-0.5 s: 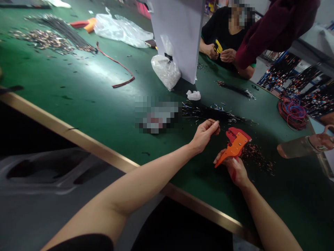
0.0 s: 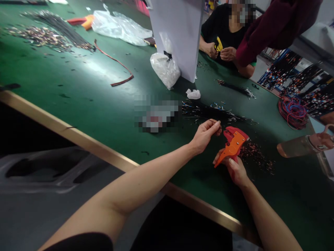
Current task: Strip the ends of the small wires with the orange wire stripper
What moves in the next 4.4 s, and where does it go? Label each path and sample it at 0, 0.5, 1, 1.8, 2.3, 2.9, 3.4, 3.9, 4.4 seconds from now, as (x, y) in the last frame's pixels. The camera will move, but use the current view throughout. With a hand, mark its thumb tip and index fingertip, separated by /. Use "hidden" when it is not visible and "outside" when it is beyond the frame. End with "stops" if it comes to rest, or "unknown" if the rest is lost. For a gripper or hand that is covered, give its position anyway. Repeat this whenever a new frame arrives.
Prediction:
orange and red wire stripper: (233, 146) (232, 147) (232, 148) (238, 143) (219, 158) stops
left hand: (223, 123)/(219, 127) (223, 123)/(219, 129) (224, 124)/(219, 129) (218, 118)/(215, 125) (222, 123)/(219, 128) (230, 134)/(226, 139) (223, 128)/(220, 133) stops
right hand: (228, 160)/(219, 154) (224, 162)/(218, 155) (222, 159)/(219, 161) (231, 155)/(226, 150) (222, 170)/(225, 156) (232, 142)/(228, 144) (248, 146)/(245, 147) (228, 168)/(228, 157) (227, 190)/(228, 189)

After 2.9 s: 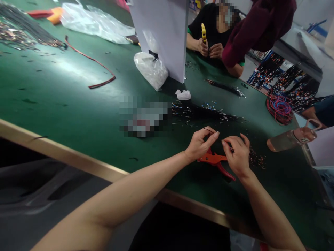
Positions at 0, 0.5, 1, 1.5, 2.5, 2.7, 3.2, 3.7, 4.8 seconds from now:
orange and red wire stripper: (214, 160) (214, 160) (214, 160) (214, 160) (214, 160) (214, 160) (213, 159) (212, 160) (244, 154)
thin black wire: (198, 132) (194, 129) (195, 130) (195, 129) (196, 130) (195, 129) (195, 129) (192, 127) (217, 144)
left hand: (221, 134)/(218, 139) (215, 128)/(212, 133) (215, 128)/(212, 133) (213, 128)/(210, 132) (211, 129)/(208, 132) (211, 129)/(208, 131) (210, 128)/(207, 131) (207, 126)/(204, 129) (240, 145)/(236, 150)
right hand: (224, 141)/(221, 144) (240, 143)/(237, 145) (222, 167)/(222, 156) (222, 189)/(223, 187) (212, 211)/(213, 192) (239, 190)/(239, 178) (219, 172)/(221, 157) (217, 168)/(221, 156) (240, 164)/(235, 158)

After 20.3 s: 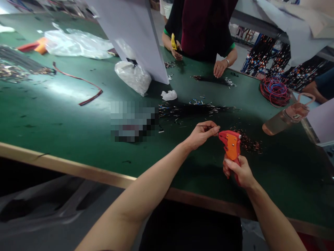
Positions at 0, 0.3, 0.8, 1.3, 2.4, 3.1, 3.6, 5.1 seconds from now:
orange and red wire stripper: (232, 149) (232, 149) (233, 147) (232, 147) (236, 145) (236, 147) (221, 144) (226, 151)
thin black wire: (195, 126) (195, 126) (194, 124) (195, 124) (191, 122) (179, 124) stops
left hand: (223, 128)/(217, 133) (223, 128)/(218, 133) (222, 125)/(216, 130) (223, 127)/(217, 132) (218, 120)/(214, 125) (204, 121)/(202, 126) stops
right hand: (224, 160)/(227, 165) (224, 159)/(225, 163) (229, 160)/(222, 154) (227, 159)/(221, 154) (230, 158)/(225, 151) (229, 159)/(224, 156) (215, 157)/(212, 154) (224, 161)/(225, 152)

